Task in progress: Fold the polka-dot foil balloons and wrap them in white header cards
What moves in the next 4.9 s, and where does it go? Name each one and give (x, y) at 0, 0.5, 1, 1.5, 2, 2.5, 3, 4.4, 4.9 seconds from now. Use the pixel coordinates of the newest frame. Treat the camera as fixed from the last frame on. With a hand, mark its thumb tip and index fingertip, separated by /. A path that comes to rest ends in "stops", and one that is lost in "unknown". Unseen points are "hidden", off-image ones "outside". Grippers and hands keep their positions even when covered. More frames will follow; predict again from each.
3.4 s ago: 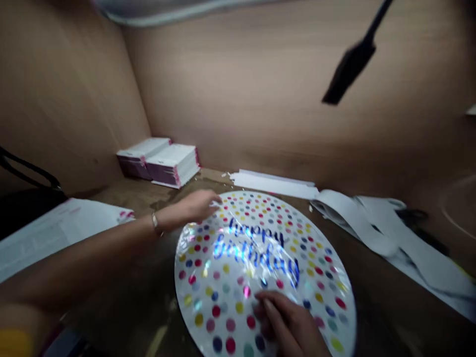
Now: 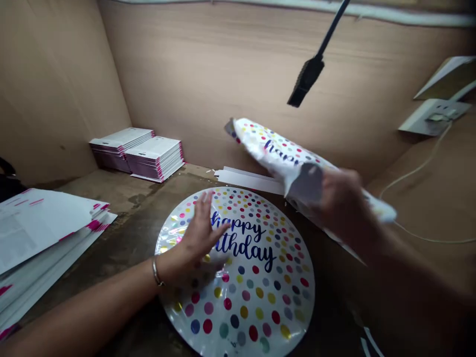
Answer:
polka-dot happy birthday foil balloon: (301, 169) (245, 254) (240, 248) (238, 223) (238, 221) (237, 222) (231, 223) (235, 226) (245, 252)
left hand: (229, 226)/(213, 193) (182, 269)/(196, 267) (180, 269)/(191, 268) (185, 219)/(179, 223) (179, 218)/(175, 225) (179, 217)/(172, 222) (240, 286)/(246, 254) (235, 263)/(238, 254) (222, 267)/(232, 265)
right hand: (289, 191)/(286, 195) (301, 344)/(268, 294) (296, 293)/(276, 269) (285, 237)/(290, 248) (288, 239)/(292, 251) (290, 240)/(293, 249) (267, 257)/(266, 244) (291, 273)/(274, 255) outside/(255, 282)

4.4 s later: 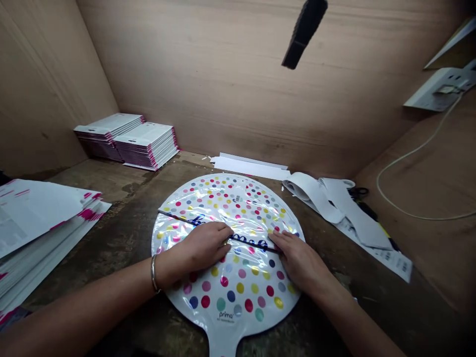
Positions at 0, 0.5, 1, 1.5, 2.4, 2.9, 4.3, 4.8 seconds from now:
polka-dot happy birthday foil balloon: (231, 211) (240, 235) (224, 266) (225, 228) (225, 225) (225, 224) (218, 225) (224, 220)
left hand: (230, 245)/(234, 238) (218, 250)/(228, 248) (188, 286)/(200, 279) unknown
right hand: (286, 253)/(270, 237) (266, 329)/(249, 262) (268, 282)/(256, 254) (263, 244)/(260, 249) (257, 231)/(262, 240) (260, 230)/(265, 231) (232, 242)/(232, 222) (249, 219)/(253, 198)

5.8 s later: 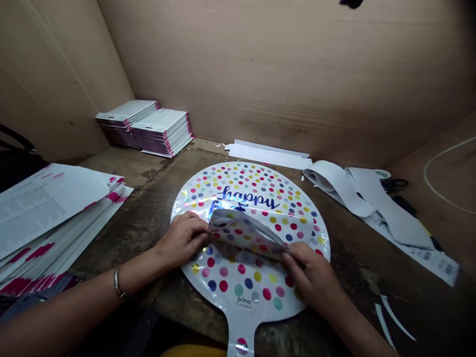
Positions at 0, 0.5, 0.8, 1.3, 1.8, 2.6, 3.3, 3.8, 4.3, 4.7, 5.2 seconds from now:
polka-dot happy birthday foil balloon: (245, 228) (245, 231) (242, 230) (250, 230) (258, 230) (255, 241) (253, 259) (249, 253) (252, 220) (250, 222) (250, 223)
left hand: (208, 235)/(210, 238) (209, 232)/(219, 223) (207, 232)/(213, 218) (243, 234)/(247, 213) (242, 233)/(244, 209) (233, 243)/(242, 244) (231, 259)/(242, 254) (228, 258)/(242, 252) (235, 228)/(230, 228) (232, 225)/(233, 220) (240, 237)/(251, 226)
right hand: (284, 253)/(281, 262) (275, 231)/(278, 240) (273, 230)/(277, 237) (272, 231)/(272, 227) (288, 225)/(289, 212) (267, 234)/(262, 225) (272, 260)/(255, 239) (268, 259)/(252, 249) (270, 228)/(271, 237) (267, 227)/(273, 238) (265, 244)/(257, 219)

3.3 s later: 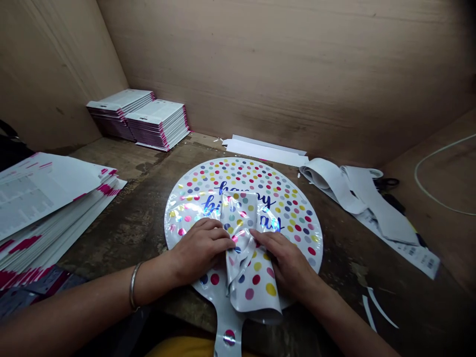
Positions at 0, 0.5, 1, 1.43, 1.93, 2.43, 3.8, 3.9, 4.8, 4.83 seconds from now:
polka-dot happy birthday foil balloon: (247, 253) (243, 247) (247, 214) (245, 217) (246, 218) (262, 221) hidden hidden (244, 258) (245, 259)
white printed header card: (45, 186) (45, 186) (45, 186) (45, 186) (45, 186) (45, 186) (125, 188) (201, 228) (232, 294) (233, 295)
left hand: (225, 252)/(236, 248) (223, 252)/(236, 246) (230, 222)/(225, 222) (227, 219)/(228, 215) (235, 231)/(247, 220) (243, 216)/(252, 218) (120, 223)/(145, 194) (194, 251)/(213, 227) (223, 300)/(238, 223) (224, 299)/(239, 223)
right hand: (266, 253)/(249, 233) (262, 253)/(247, 243) (265, 223)/(266, 231) (262, 222)/(267, 233) (260, 239)/(252, 214) (300, 232)/(276, 210) unknown

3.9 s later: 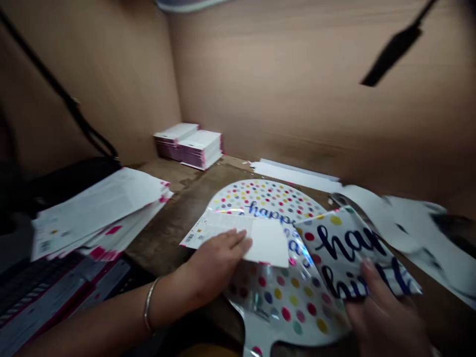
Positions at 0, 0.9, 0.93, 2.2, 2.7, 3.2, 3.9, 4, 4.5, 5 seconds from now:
white printed header card: (242, 236) (264, 305) (266, 306) (271, 269) (274, 256) (273, 253) (272, 251) (272, 252) (274, 253) (275, 256)
left hand: (231, 258)/(248, 240) (254, 314)/(269, 241) (255, 313)/(270, 241) (258, 301)/(285, 275) (262, 283)/(272, 263) (257, 282)/(268, 263) (257, 280)/(267, 263) stops

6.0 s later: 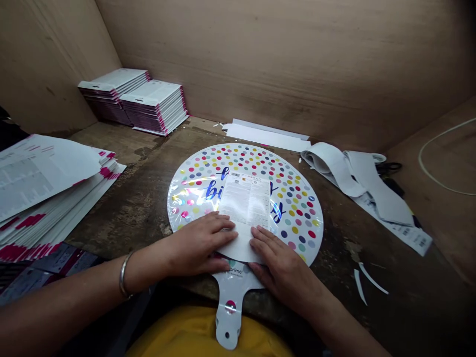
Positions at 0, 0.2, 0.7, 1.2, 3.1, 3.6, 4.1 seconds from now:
white printed header card: (245, 213) (245, 212) (244, 205) (269, 194) (243, 185) (149, 70) (143, 70)
left hand: (227, 264)/(239, 236) (232, 250)/(239, 248) (230, 230)/(231, 221) (238, 228)/(223, 191) (224, 204)/(237, 196) (156, 97)/(152, 91) (215, 227)/(229, 207)
right hand: (254, 262)/(248, 242) (258, 259)/(248, 245) (254, 231)/(266, 226) (276, 221)/(281, 229) unknown

